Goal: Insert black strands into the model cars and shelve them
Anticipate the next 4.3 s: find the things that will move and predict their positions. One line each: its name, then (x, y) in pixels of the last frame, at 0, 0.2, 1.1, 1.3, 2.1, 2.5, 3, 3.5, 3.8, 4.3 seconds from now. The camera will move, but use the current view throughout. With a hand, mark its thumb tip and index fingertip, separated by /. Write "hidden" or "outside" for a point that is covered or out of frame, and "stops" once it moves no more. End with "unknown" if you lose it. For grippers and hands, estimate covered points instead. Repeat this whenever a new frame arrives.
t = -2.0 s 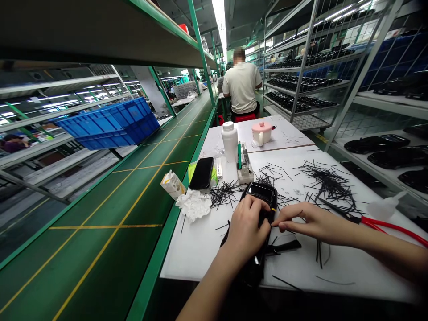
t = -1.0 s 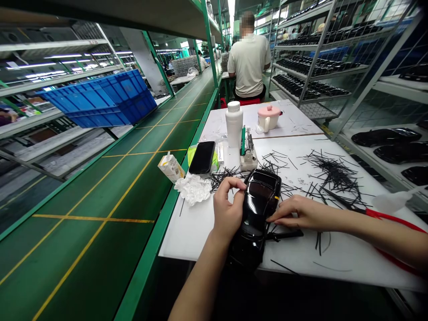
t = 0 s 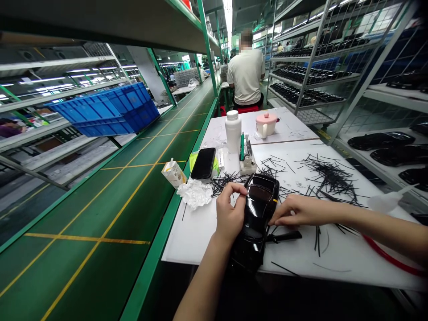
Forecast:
red-handled scissors: (381, 247) (381, 247) (381, 247) (381, 247) (381, 247) (381, 247) (369, 223) (349, 226) (334, 229) (327, 228)
black tweezers: (333, 203) (333, 203) (333, 203) (333, 203) (318, 205) (341, 191) (323, 206) stops
thin black strand: (270, 224) (277, 216) (287, 216) (287, 212) (288, 213) (287, 213) (287, 213) (286, 213) (284, 212) (274, 209)
left hand: (242, 194)/(246, 197) (263, 204)/(271, 205) (274, 214)/(274, 216) (270, 209)/(266, 214) (268, 212)/(269, 216) (267, 212)/(269, 217) (267, 214)/(269, 218) (267, 209)/(265, 214) (265, 209)/(260, 213) (266, 209)/(260, 214)
right hand: (278, 226)/(270, 230) (284, 220)/(279, 228) (296, 209)/(287, 215) (357, 205)/(352, 209) (332, 218)/(323, 216) (340, 211)/(330, 205) (368, 225)/(367, 218) unknown

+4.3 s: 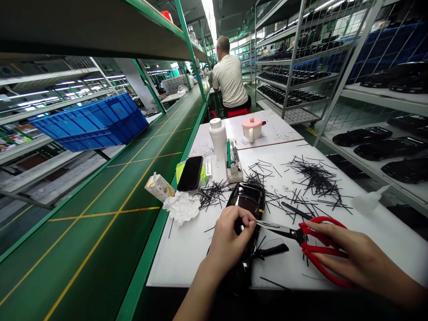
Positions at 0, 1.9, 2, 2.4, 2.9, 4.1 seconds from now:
red-handled scissors: (312, 239) (362, 232) stops
small white glue bottle: (368, 202) (321, 193) (299, 207) (280, 221) (276, 222) (277, 223)
right hand: (317, 250)/(304, 228) (314, 199)/(314, 184) (289, 207)/(290, 198) (265, 214)/(266, 227) (258, 219)/(264, 230) (259, 219)/(265, 230)

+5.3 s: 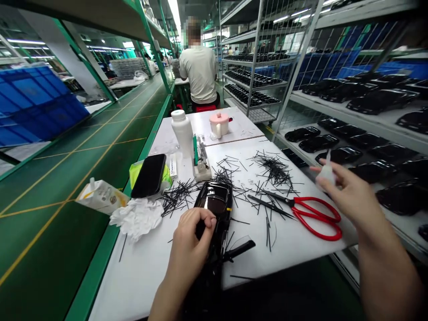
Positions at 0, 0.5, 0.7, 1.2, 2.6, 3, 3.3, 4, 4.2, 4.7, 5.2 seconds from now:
black model car: (212, 235) (212, 232) (209, 234) (208, 240) (209, 241) (210, 240) stops
small white glue bottle: (326, 175) (309, 187) stops
black tweezers: (270, 206) (270, 206) (269, 207) (288, 217) (267, 215) (265, 212) (256, 222) (246, 218) stops
thin black strand: hidden hidden hidden hidden (230, 227) (230, 227) (227, 244) hidden hidden hidden hidden
left hand: (209, 220)/(206, 230) (218, 224)/(221, 234) (218, 225)/(220, 237) (221, 228)/(224, 237) (219, 232)/(223, 241) (219, 232)/(222, 243) (211, 227)/(213, 236) (207, 225)/(210, 231) stops
right hand: (315, 178)/(315, 161) (308, 195)/(311, 190) (280, 215)/(273, 211) (258, 225)/(259, 219) (241, 222)/(244, 223) (241, 220)/(245, 221) (237, 235)/(241, 237) (230, 230)/(235, 234) (229, 229)/(234, 233) (228, 228)/(233, 230) (229, 229)/(233, 229)

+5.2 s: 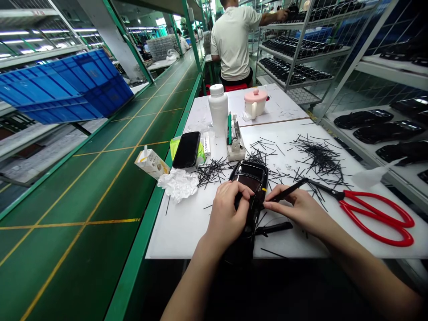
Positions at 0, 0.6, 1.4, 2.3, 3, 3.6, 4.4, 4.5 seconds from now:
black tweezers: (288, 192) (287, 192) (281, 194) (285, 196) (277, 200) (301, 195) (346, 166) (318, 170)
right hand: (263, 204)/(267, 205) (264, 202)/(267, 205) (261, 205)/(264, 209) (264, 206)/(264, 209) (260, 207)/(261, 212) (269, 201)/(270, 203) (302, 177)/(312, 184) (301, 182)/(316, 190)

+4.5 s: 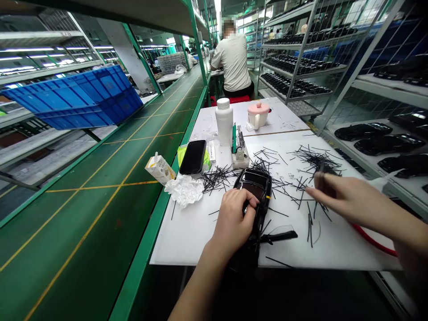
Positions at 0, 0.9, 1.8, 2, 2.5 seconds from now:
black tweezers: (321, 178) (314, 203) stops
thin dark applicator stick: hidden (233, 150) (280, 203) (276, 205) (275, 205)
right hand: (305, 190)/(320, 198) (235, 140)/(241, 143) (289, 188)/(292, 192) (281, 193)/(285, 198) (280, 196)/(283, 200)

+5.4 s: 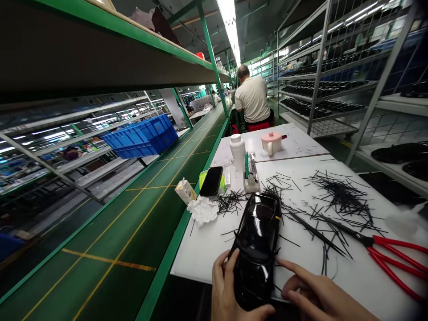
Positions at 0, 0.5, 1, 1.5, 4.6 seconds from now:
black model car: (257, 245) (280, 241) (280, 234) (282, 226) hidden
left hand: (260, 305)/(235, 253) outside/(275, 291) unknown
right hand: (288, 297)/(268, 267) (315, 278)/(303, 245) (308, 269)/(305, 231) (308, 260)/(304, 220) unknown

